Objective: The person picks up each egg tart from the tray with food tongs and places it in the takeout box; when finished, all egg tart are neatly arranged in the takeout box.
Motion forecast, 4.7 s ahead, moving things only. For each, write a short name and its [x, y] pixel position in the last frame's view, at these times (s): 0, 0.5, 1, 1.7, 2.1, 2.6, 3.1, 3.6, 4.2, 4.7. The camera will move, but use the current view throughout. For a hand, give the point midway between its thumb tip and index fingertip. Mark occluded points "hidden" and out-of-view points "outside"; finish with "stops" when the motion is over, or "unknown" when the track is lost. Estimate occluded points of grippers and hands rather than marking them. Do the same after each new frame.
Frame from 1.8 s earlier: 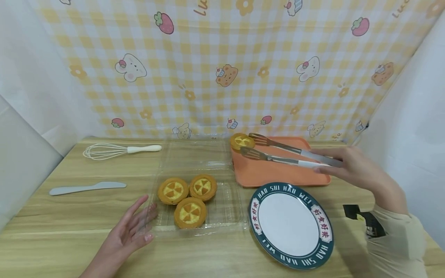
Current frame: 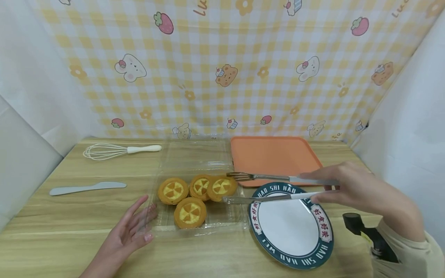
egg tart: [222, 188] [219, 192] [217, 205] [216, 209] [219, 210] stops
metal food tongs: [281, 188] [279, 190] [275, 192] [267, 190] [263, 188] [278, 169] [320, 147] [340, 148] [348, 158] [346, 162]
right hand: [303, 191] [301, 194] [295, 192] [285, 188] [281, 184] [300, 168] [339, 155] [357, 162] [363, 172] [361, 176]

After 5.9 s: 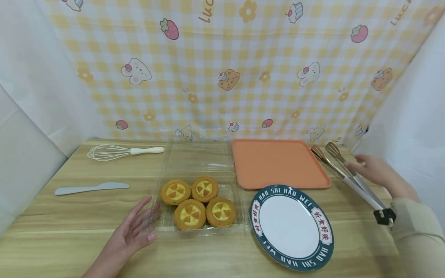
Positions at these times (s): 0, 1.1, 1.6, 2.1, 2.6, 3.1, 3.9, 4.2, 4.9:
clear plastic takeout box with hinged lid: [201, 191] [201, 191] [201, 187] [200, 183] [200, 179] [199, 175] [199, 176] [199, 179] [199, 191]
right hand: [347, 157] [246, 145] unknown

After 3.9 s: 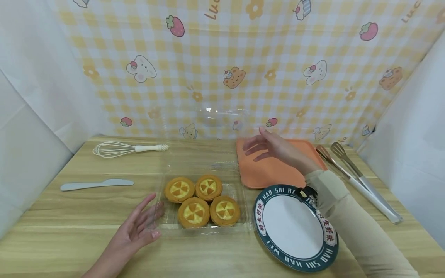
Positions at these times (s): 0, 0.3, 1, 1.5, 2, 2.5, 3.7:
clear plastic takeout box with hinged lid: [204, 175] [204, 178] [203, 189] [203, 194] [203, 198] stops
left hand: [152, 213] [151, 213] [137, 204] [132, 202] [139, 206] [145, 210] [146, 212]
right hand: [249, 138] [250, 141] [252, 154] [249, 164] [248, 175] [245, 190] [244, 202]

